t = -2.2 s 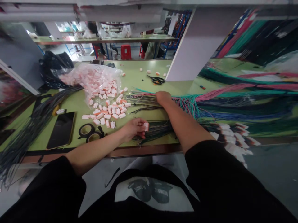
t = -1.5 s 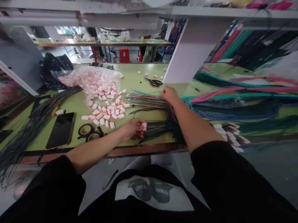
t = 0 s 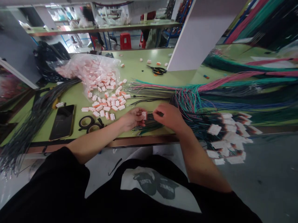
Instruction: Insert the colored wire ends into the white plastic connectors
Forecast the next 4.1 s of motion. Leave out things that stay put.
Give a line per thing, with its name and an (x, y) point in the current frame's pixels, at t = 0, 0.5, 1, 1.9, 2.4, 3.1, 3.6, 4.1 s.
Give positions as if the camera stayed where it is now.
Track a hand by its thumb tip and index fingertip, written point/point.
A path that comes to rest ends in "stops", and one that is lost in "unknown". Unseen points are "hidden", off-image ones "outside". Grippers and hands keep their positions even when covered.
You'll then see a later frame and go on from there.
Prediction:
thin teal wire: hidden hidden hidden (153, 84) (153, 92) (151, 108) (150, 108) (148, 108)
right hand: (155, 113)/(155, 116) (153, 114)/(153, 117) (151, 113)/(150, 116) (156, 85)/(154, 86) unknown

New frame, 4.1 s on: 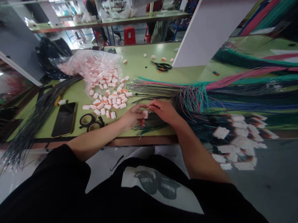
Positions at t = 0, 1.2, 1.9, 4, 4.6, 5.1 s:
left hand: (149, 115)/(148, 109) (149, 110)/(147, 110) (148, 111)/(147, 111) (149, 111)/(147, 112) (148, 109)/(146, 109) (148, 107)/(146, 107)
right hand: (149, 106)/(148, 108) (154, 111)/(154, 114) (150, 111)/(150, 114) unknown

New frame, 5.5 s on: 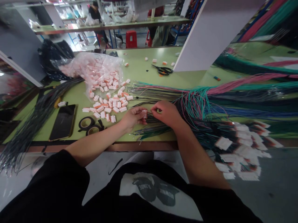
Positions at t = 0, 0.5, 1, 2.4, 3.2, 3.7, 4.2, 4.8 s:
white and orange plastic connector: (145, 114) (144, 114) (144, 112) (205, 90) (198, 93) stops
black tape roll: (93, 131) (93, 131) (93, 131) (93, 131) (115, 116) (191, 110) (191, 112) (193, 110)
left hand: (149, 111)/(146, 111) (149, 112)/(146, 112) (148, 110)/(146, 110) (197, 104)/(193, 110) (184, 103)/(185, 106) (185, 107)/(186, 105) (185, 106)/(188, 107) (189, 104)/(188, 109)
right hand: (152, 110)/(150, 112) (151, 111)/(149, 113) (151, 109)/(148, 111) (189, 93)/(197, 95) (124, 126)/(117, 120) (195, 115)/(189, 111) (195, 111)/(190, 107) (193, 108)/(186, 102)

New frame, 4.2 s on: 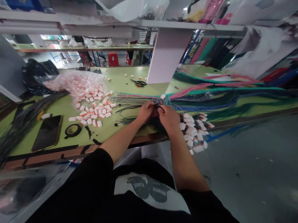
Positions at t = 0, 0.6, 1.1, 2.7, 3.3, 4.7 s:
black tape roll: (158, 110) (159, 108) (149, 99) hidden hidden (68, 106)
right hand: (160, 109)/(158, 107) (159, 108)/(155, 104) (155, 108)/(152, 103) (181, 145)/(172, 144) (183, 163)/(174, 160) (66, 108)/(63, 105)

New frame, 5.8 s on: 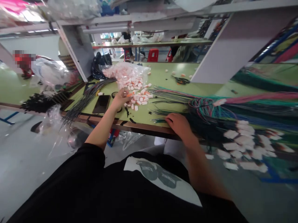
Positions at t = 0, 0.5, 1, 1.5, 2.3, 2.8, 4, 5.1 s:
white and orange plastic connector: (129, 95) (158, 101) (155, 99) (155, 102) (163, 110) (164, 114) (163, 115) hidden
thin dark green wire: hidden hidden hidden (180, 125) (167, 120) (165, 119) (169, 120) hidden
left hand: (131, 97)/(128, 94) (156, 100)/(157, 97) (155, 101)/(158, 97) (159, 106)/(160, 101) (163, 111)/(167, 109) (165, 115)/(168, 113) (166, 119)/(167, 117) (160, 120)/(157, 122)
right hand: (166, 119)/(165, 121) (170, 118)/(167, 119) (175, 126)/(171, 127) (180, 125)/(176, 126) (169, 121)/(169, 124) (166, 119)/(163, 120) (171, 120)/(168, 121) (166, 122)/(165, 125)

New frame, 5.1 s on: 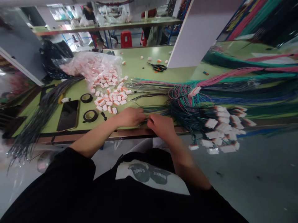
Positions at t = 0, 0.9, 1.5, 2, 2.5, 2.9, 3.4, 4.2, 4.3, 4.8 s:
white and orange plastic connector: hidden hidden hidden (139, 111) (144, 112) (144, 113) (145, 114) (147, 128) stops
left hand: (142, 120)/(140, 122) (144, 120)/(143, 123) (146, 117)/(145, 121) (142, 115)/(146, 108) (146, 116)/(146, 109) (148, 118)/(146, 111) (148, 117)/(146, 111) (145, 133)/(149, 128) (146, 132)/(149, 128) (147, 130)/(151, 127)
right hand: (149, 119)/(149, 122) (148, 120)/(148, 124) (150, 117)/(151, 123) (152, 117)/(151, 118) (151, 117)/(150, 120) (151, 118)/(149, 121) (150, 118)/(148, 120) (162, 111)/(160, 114) (162, 112)/(161, 115) (163, 109)/(162, 108)

